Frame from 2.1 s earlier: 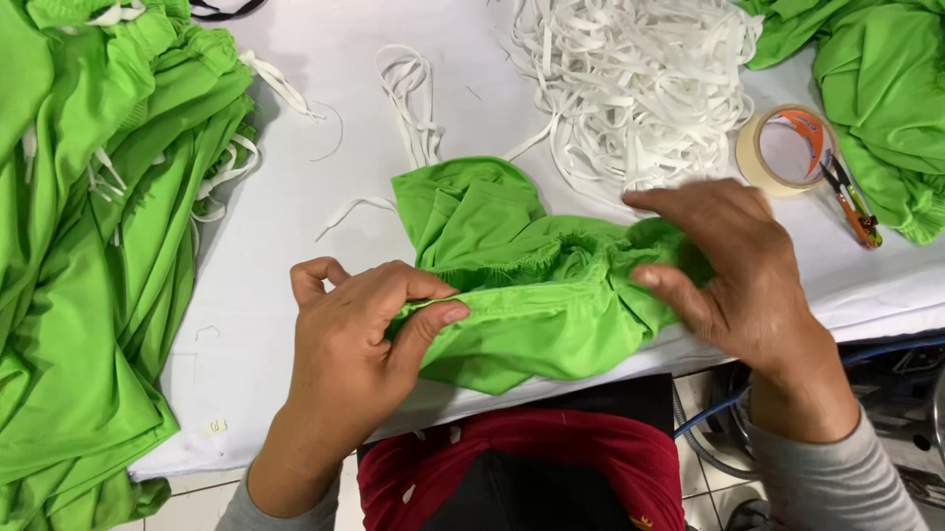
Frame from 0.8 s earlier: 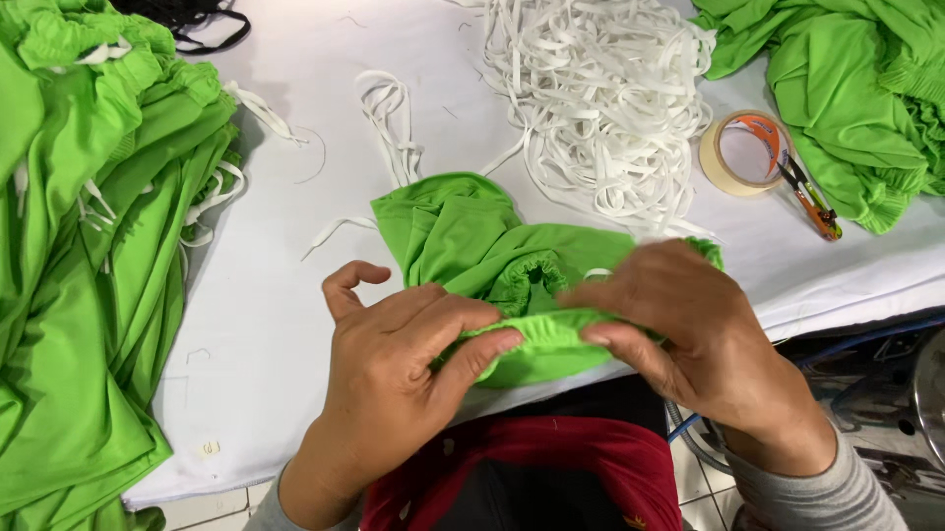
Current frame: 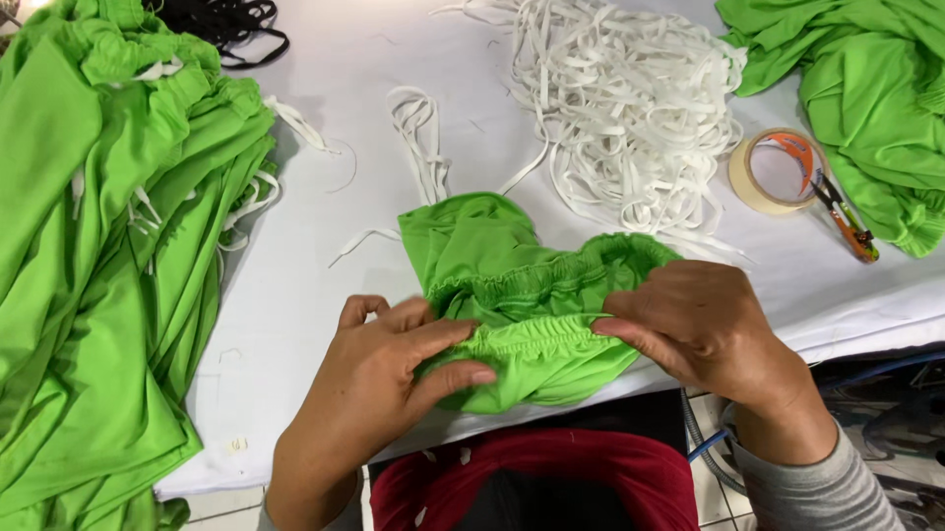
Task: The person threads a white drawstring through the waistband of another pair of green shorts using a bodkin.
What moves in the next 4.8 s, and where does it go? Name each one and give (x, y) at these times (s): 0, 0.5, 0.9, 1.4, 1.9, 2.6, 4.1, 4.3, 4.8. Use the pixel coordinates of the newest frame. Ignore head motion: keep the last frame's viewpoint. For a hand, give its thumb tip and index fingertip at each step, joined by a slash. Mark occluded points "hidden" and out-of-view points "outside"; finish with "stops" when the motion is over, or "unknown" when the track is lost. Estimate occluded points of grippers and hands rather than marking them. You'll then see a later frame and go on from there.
green shorts: (532, 302) (533, 312) (556, 314) (549, 314) (547, 312) (542, 308) (584, 315) (594, 301) (521, 315)
left hand: (493, 387)/(484, 337) (515, 377)/(507, 363) (443, 351)/(425, 359) (508, 388)/(483, 363) (511, 375)/(497, 360) (480, 366)/(456, 377) (527, 473)/(545, 364) (482, 386)/(423, 289) (475, 379)/(458, 266)
right hand: (599, 338)/(611, 323) (614, 364)/(629, 348) (741, 241)/(697, 238) (651, 363)/(632, 345) (644, 368)/(629, 347) (670, 295)/(662, 284) (676, 366)/(683, 353) (813, 276)/(800, 224) (586, 304)/(593, 285)

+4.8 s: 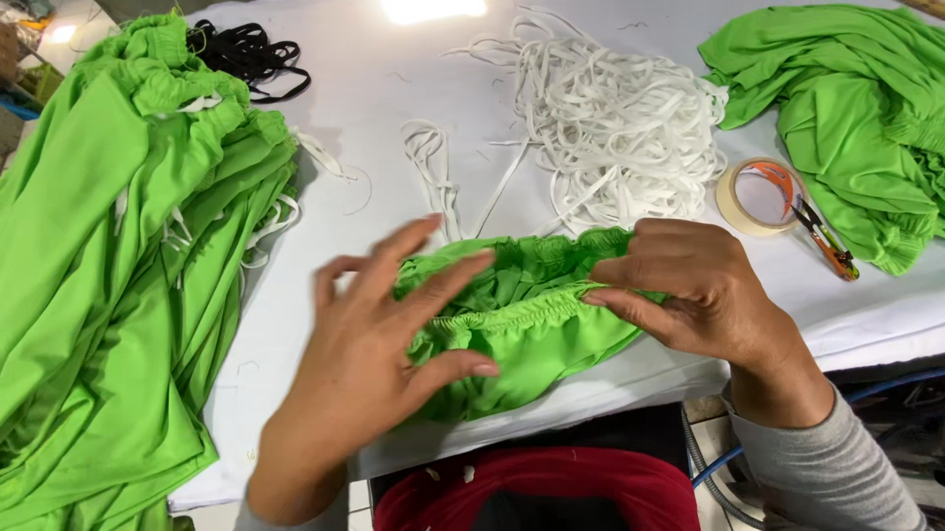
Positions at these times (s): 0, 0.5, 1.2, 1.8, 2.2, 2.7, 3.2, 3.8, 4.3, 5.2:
green shorts: (532, 317) (527, 321) (547, 310) (559, 321) (543, 323) (536, 306) (625, 363) (541, 346) (539, 337) (534, 332)
white drawstring: (390, 256) (390, 256) (502, 285) (507, 280) (503, 284) (513, 280) (370, 290) (477, 261) (466, 259) (461, 267)
left hand: (491, 374)/(476, 271) (525, 365)/(512, 346) (542, 368)/(522, 359) (539, 376)/(531, 362) (557, 385)/(536, 381) (544, 364)/(518, 371) (575, 397)/(590, 391) (440, 408)/(422, 331) (509, 377)/(507, 361) (531, 382)/(518, 368)
right hand: (591, 306)/(597, 289) (599, 344)/(606, 332) (605, 363)/(596, 327) (654, 376)/(647, 364) (609, 390)/(609, 378) (629, 365)/(609, 300) (783, 416)/(761, 372) (635, 337)/(636, 313) (661, 351)/(651, 334) (593, 391)/(594, 355)

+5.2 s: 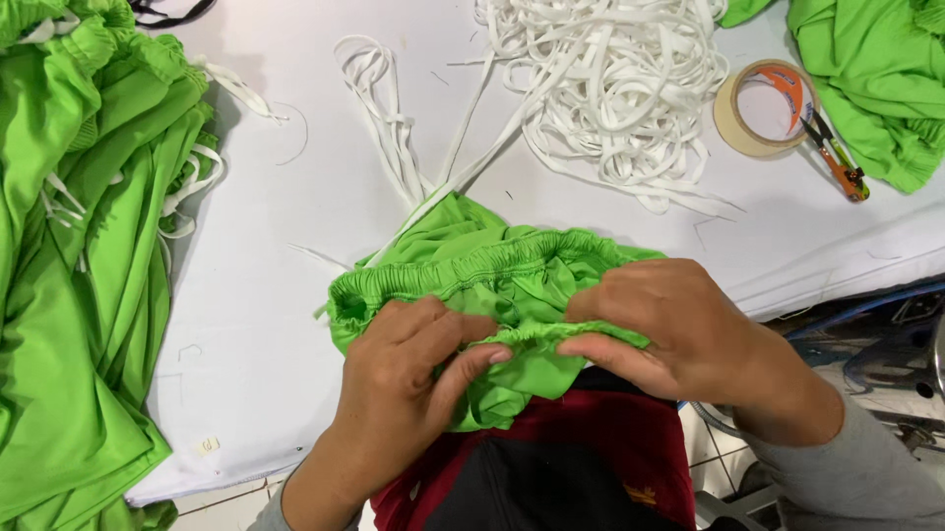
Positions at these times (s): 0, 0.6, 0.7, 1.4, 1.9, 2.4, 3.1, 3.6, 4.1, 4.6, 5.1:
green shorts: (502, 295) (509, 300) (519, 302) (520, 310) (532, 306) (532, 304) (524, 314) (503, 328) (511, 329) (674, 368) (542, 328)
white drawstring: (413, 221) (379, 236) (376, 238) (376, 246) (385, 242) (387, 240) (394, 244) (387, 251) (448, 249) (588, 205) (434, 226)
left hand: (500, 356)/(485, 339) (493, 364)/(468, 335) (485, 378)/(452, 332) (476, 365)/(468, 346) (478, 380)/(475, 352) (487, 373)/(496, 349) (442, 367)/(413, 364) (373, 378)/(358, 375) (409, 398)/(382, 395) outside/(562, 409) (485, 396)/(460, 354)
right hand: (574, 356)/(574, 315) (595, 323)/(564, 307) (625, 318)/(598, 305) (650, 336)/(638, 320) (661, 340)/(665, 337) (645, 344)/(646, 336) (686, 269)/(648, 255) (681, 358)/(666, 271) (658, 220)/(646, 182) (919, 432)/(837, 387) (661, 342)/(665, 309)

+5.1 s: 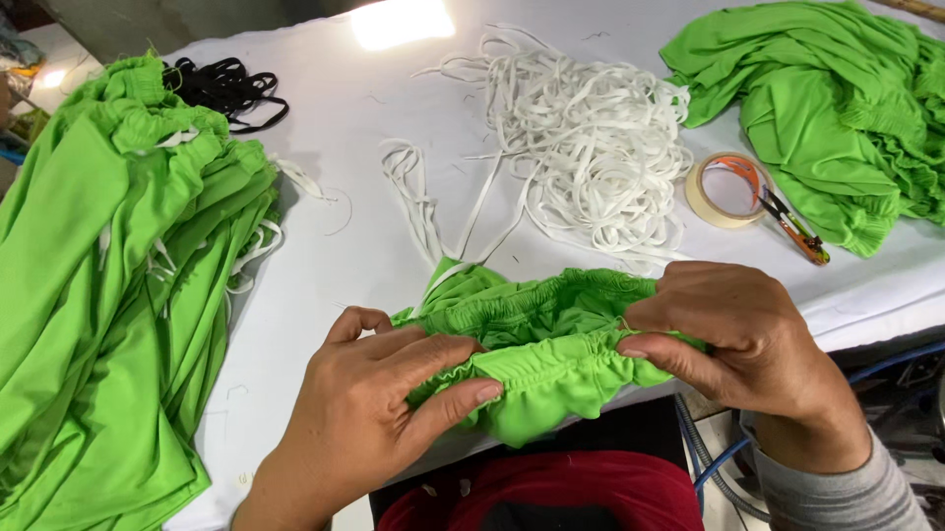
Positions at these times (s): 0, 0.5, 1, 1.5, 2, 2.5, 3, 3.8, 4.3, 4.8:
green shorts: (539, 347) (535, 342) (528, 345) (562, 323) (565, 340) (582, 340) (569, 335) (545, 335) (510, 355) (513, 353)
white drawstring: (458, 268) (433, 280) (448, 276) (464, 269) (447, 276) (454, 277) (443, 289) (430, 285) (417, 300) (416, 302)
left hand: (495, 397)/(476, 365) (489, 379)/(492, 360) (474, 385)/(456, 382) (555, 378)/(524, 372) (539, 384)/(526, 374) (533, 378)/(533, 368) (563, 398)/(555, 385) (533, 393)/(500, 384) (466, 414)/(456, 391) (471, 395)/(461, 393)
right hand: (631, 358)/(635, 334) (653, 366)/(648, 350) (650, 373)/(628, 322) (605, 368)/(593, 334) (643, 378)/(644, 365) (650, 378)/(652, 371) (605, 393)/(612, 376) (605, 372)/(590, 348) (593, 375)/(586, 365) (609, 367)/(605, 355)

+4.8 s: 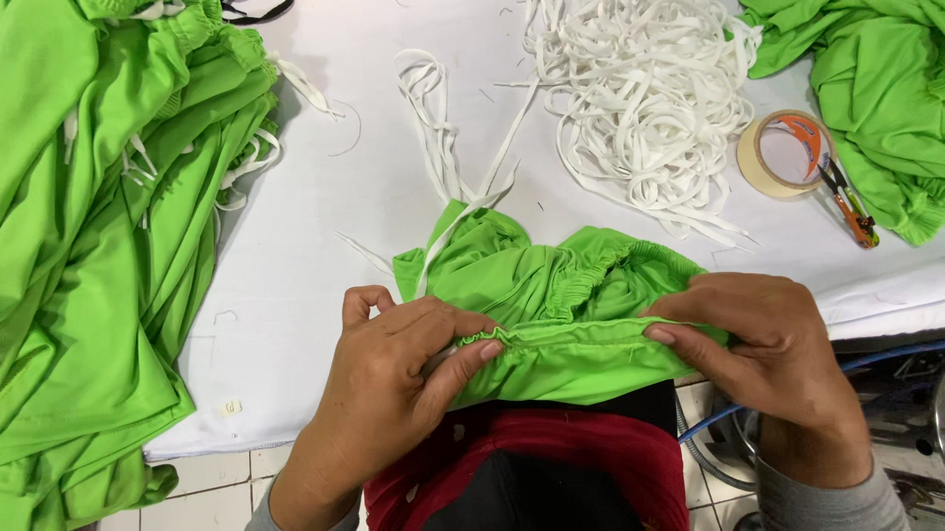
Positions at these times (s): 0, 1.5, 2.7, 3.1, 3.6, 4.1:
green shorts: (546, 310) (549, 302) (569, 299) (576, 306) (559, 299) (696, 238)
white drawstring: (442, 240) (466, 209) (456, 220) (478, 215) (440, 266) (597, 231)
metal bodkin with taped ends: hidden hidden (518, 332) (500, 321) (319, 315) (337, 282)
left hand: (497, 352)/(485, 347) (445, 302)/(442, 309) (517, 312)/(523, 322) (544, 349)/(552, 313) (248, 327)/(255, 313) (274, 287)/(282, 294)
right hand: (651, 337)/(647, 323) (711, 231)/(695, 242) (608, 329)/(616, 333) (595, 336)/(597, 325) (753, 257)/(777, 220) (902, 194)/(920, 165)

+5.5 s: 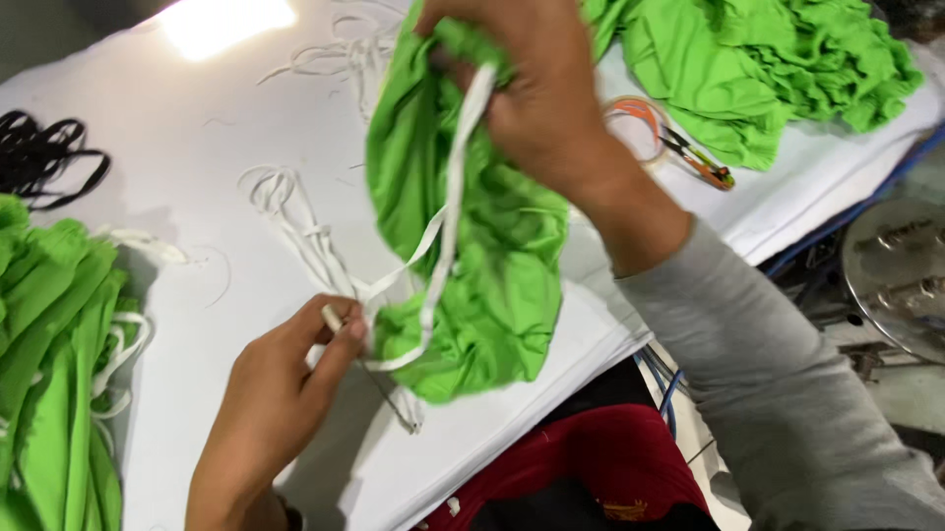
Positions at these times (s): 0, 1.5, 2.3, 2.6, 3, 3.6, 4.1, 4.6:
white drawstring: (440, 273) (442, 260) stops
metal bodkin with taped ends: (374, 373) (446, 374) (461, 377) (451, 376) (439, 360) (428, 354) (424, 361) (453, 389)
orange and green thread snips: (698, 161) (474, 334) (464, 338) (462, 356) (464, 364) (440, 350) (466, 386) (461, 312)
left hand: (360, 334)/(370, 334) (441, 365)/(428, 336) (450, 370)/(442, 360) (442, 371)/(430, 358) (441, 372)/(432, 362) (433, 369)/(429, 361) (426, 374)/(421, 364) (440, 373)/(438, 361)

